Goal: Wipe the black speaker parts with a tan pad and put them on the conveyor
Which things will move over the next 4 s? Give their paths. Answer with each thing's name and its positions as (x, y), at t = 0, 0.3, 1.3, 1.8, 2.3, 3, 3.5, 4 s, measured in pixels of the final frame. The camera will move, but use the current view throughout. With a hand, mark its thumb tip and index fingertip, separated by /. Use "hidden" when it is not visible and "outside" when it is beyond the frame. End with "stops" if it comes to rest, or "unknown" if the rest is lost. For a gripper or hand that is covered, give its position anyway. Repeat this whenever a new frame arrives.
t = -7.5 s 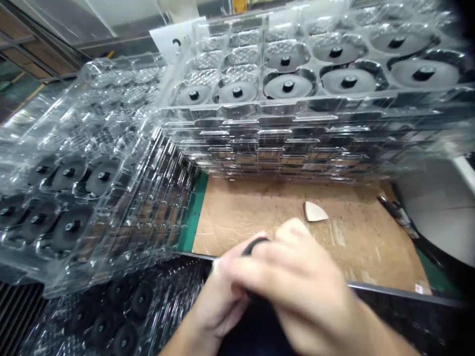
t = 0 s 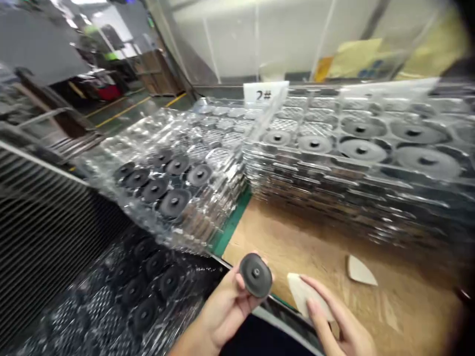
black speaker disc: (255, 275) (275, 265) (291, 303) (298, 310) (302, 305) (281, 266) (291, 281) hidden
tan wedge-shaped pad: hidden (334, 276) (345, 280) (352, 282) (300, 254) (317, 286) (327, 278) (279, 263)
left hand: (249, 275)/(257, 254) (271, 261)/(273, 244) (301, 288)/(312, 291) (311, 299)/(324, 291) (309, 300)/(311, 273) (293, 269)/(285, 243) (293, 275)/(295, 255) unknown

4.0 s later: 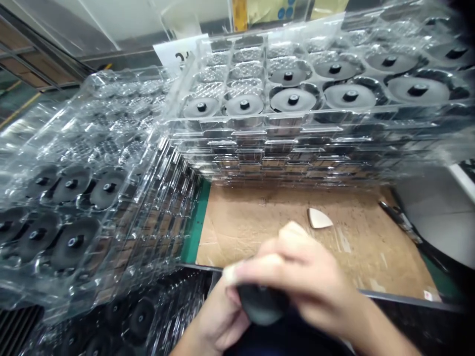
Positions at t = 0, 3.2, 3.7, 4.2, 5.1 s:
black speaker disc: hidden outside (431, 255) (259, 249) (223, 233)
tan wedge-shaped pad: (232, 274) (263, 230) (263, 230) (263, 230) (257, 233)
right hand: (270, 271)/(245, 267) outside (374, 278)/(347, 215) (262, 271)/(266, 226) (258, 236)/(251, 226)

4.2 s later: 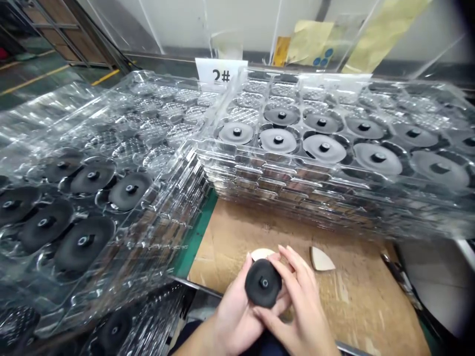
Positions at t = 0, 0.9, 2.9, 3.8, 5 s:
black speaker disc: (263, 283) (228, 255) (265, 280) (264, 283) (315, 344)
tan wedge-shaped pad: (261, 254) (258, 261) (296, 239) (253, 293) (324, 327)
left hand: (251, 255)/(280, 255) (215, 252)/(228, 239) (257, 289)/(263, 256) (264, 292)/(264, 255) (316, 349)/(314, 302)
right hand: (261, 307)/(273, 259) (260, 264)/(253, 252) (295, 247)/(287, 232) (274, 323)/(259, 296) outside/(322, 345)

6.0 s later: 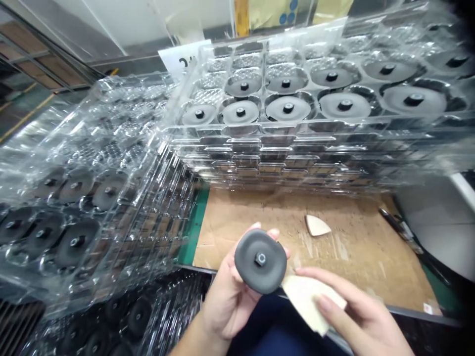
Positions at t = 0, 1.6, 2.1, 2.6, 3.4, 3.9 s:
black speaker disc: (260, 261) (246, 265) (272, 286) (267, 277) (260, 266) (265, 272)
tan wedge-shaped pad: hidden (244, 291) (240, 287) (236, 283) (267, 297) (266, 246)
left hand: (244, 267)/(256, 229) (244, 287)/(249, 233) (256, 316)/(265, 243) unknown

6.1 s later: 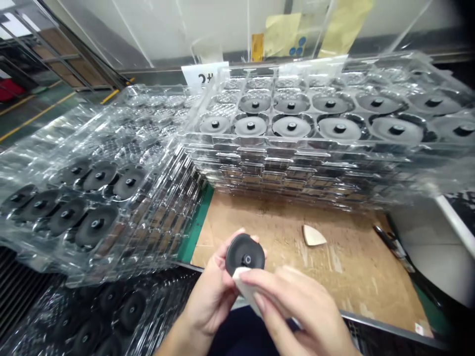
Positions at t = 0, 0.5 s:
black speaker disc: (245, 258) (259, 283)
left hand: (251, 272)/(250, 235) (253, 299)/(266, 250)

